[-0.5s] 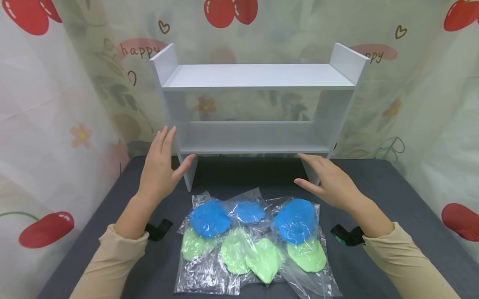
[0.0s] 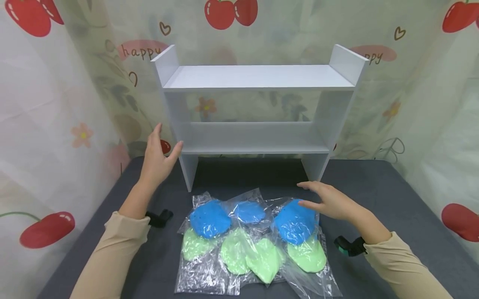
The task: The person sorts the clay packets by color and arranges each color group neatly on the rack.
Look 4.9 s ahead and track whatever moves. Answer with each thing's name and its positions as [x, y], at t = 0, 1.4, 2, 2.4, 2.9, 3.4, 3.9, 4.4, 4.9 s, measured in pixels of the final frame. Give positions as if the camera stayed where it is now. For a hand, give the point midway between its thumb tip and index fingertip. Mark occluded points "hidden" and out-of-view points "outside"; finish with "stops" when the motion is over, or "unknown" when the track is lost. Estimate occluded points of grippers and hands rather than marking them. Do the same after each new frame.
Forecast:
large blue clay packet: [296, 222] [295, 222] [296, 222] [296, 219] [298, 210] [299, 201] [298, 196] [296, 189] [286, 179]
left hand: [174, 133] [185, 142] stops
right hand: [297, 193] [297, 206] [297, 205] [297, 202] [301, 191] [305, 183] [306, 177] [305, 174] [302, 166]

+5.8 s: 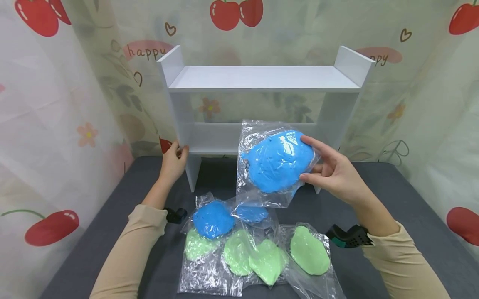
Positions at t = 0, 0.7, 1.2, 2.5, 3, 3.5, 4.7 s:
large blue clay packet: [278, 161] [270, 131] [264, 107] [221, 73] [210, 74] [206, 76] [205, 75]
right hand: [300, 158] [295, 131] [287, 107] [240, 73] [229, 71] [225, 75] [233, 83]

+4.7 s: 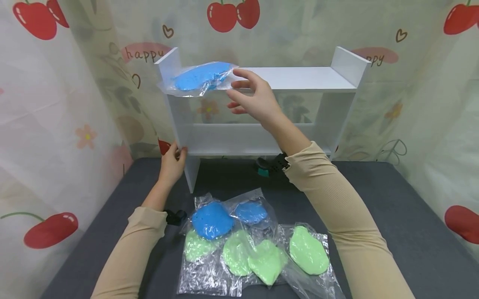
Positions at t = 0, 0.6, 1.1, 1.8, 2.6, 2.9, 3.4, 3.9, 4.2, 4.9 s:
right hand: [230, 84] [243, 117] [255, 160] [259, 189] [260, 204] [259, 208] [258, 213] [259, 211] [259, 206] [261, 200]

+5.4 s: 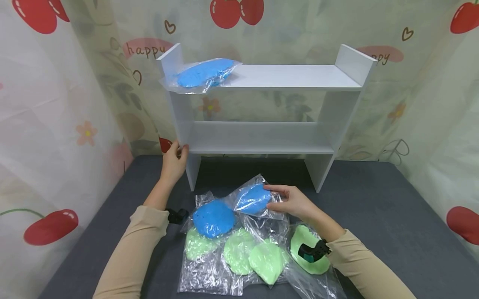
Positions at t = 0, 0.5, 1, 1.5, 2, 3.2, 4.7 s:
small blue clay packet: [254, 199] [256, 192] [260, 182] [264, 172] [265, 163] [273, 128] [283, 75]
right hand: [264, 195] [267, 189] [273, 180] [277, 171] [280, 163] [291, 132] [299, 83]

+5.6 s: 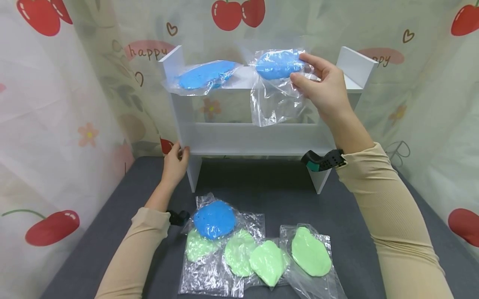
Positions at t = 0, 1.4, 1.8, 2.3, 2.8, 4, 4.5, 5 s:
small blue clay packet: [279, 65] [266, 70] [261, 73] stops
right hand: [292, 70] [273, 70] [268, 72] [263, 74] [263, 75] [271, 108] [251, 164] [238, 199]

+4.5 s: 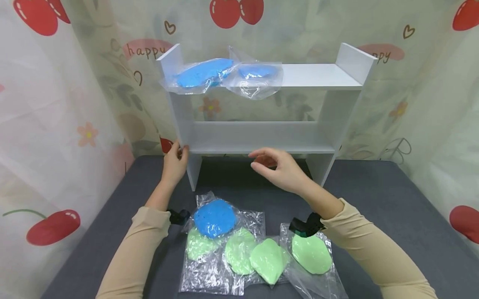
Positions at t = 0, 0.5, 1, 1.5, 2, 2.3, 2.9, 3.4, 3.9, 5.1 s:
round blue clay packet: [215, 218] [215, 218] [215, 218] [215, 219] [216, 218] [214, 217] [216, 215] [221, 210] [224, 205] [232, 190]
right hand: [250, 162] [237, 197] [232, 208] [229, 212] [229, 215] [228, 212] [230, 208] [234, 202] [239, 196] [250, 184]

